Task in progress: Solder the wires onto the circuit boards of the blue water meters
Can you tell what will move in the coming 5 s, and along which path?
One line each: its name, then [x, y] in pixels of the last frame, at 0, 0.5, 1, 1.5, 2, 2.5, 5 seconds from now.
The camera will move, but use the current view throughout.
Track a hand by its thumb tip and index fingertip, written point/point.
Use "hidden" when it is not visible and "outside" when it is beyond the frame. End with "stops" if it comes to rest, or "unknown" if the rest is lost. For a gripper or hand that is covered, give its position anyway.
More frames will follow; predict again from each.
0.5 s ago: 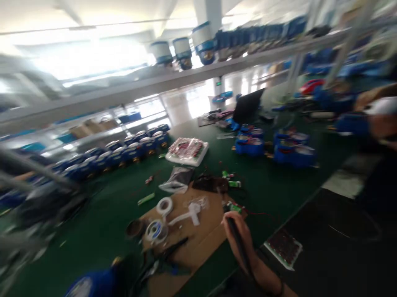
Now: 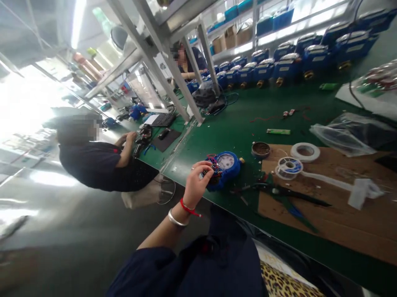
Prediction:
black soldering iron: outside [325, 227] [263, 197] [261, 196] [260, 197] [260, 197] hidden
left hand: [213, 171]/[213, 172] [211, 173]/[212, 174] [212, 172]/[214, 173] [212, 171]/[214, 172] [212, 171]/[214, 172] [212, 171]/[214, 172] [202, 177]/[200, 168]

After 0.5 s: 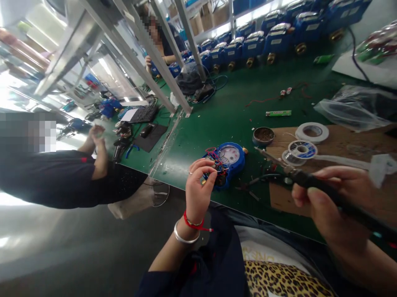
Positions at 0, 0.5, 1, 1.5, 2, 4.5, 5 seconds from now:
black soldering iron: [380, 226] [293, 197] [289, 196] [287, 197] [287, 197] hidden hidden
left hand: [216, 172]/[216, 174] [216, 170]/[218, 172] [216, 169]/[218, 170] [216, 169]/[219, 170] [216, 169]/[219, 170] [203, 179]/[199, 168] [209, 174]/[217, 171]

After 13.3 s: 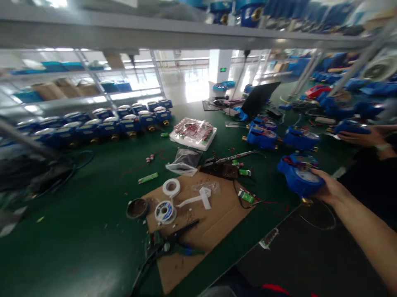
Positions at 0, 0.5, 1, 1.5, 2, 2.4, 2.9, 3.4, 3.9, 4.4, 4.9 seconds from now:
small wire cutters: [141, 271] [141, 271] [141, 271] [141, 271] [141, 271] [141, 271] [141, 271] [141, 271] [152, 265] outside outside

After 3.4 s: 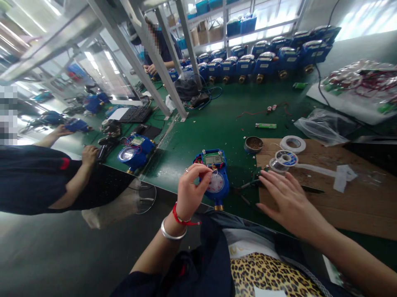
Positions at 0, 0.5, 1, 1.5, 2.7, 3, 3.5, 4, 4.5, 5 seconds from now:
small wire cutters: [244, 188] [268, 184] [223, 176] [222, 179] [269, 134] [230, 158] [232, 161] [225, 168] [235, 162] [240, 168]
left hand: [210, 173]/[213, 175] [209, 171]/[210, 172] [202, 169]/[204, 170] [202, 169]/[204, 171] [198, 164]/[203, 165] [205, 169]/[206, 169] [218, 170]/[219, 171] [216, 166]/[219, 170] [216, 168]/[220, 165] [217, 167]/[219, 171]
right hand: [262, 201]/[261, 178] [264, 192]/[255, 180] [226, 182]/[220, 176] [224, 182]/[219, 178] [259, 142]/[258, 136] [225, 164]/[221, 159] [227, 167]/[222, 161] [219, 173]/[218, 168] [221, 166]/[223, 159] [230, 174]/[229, 172]

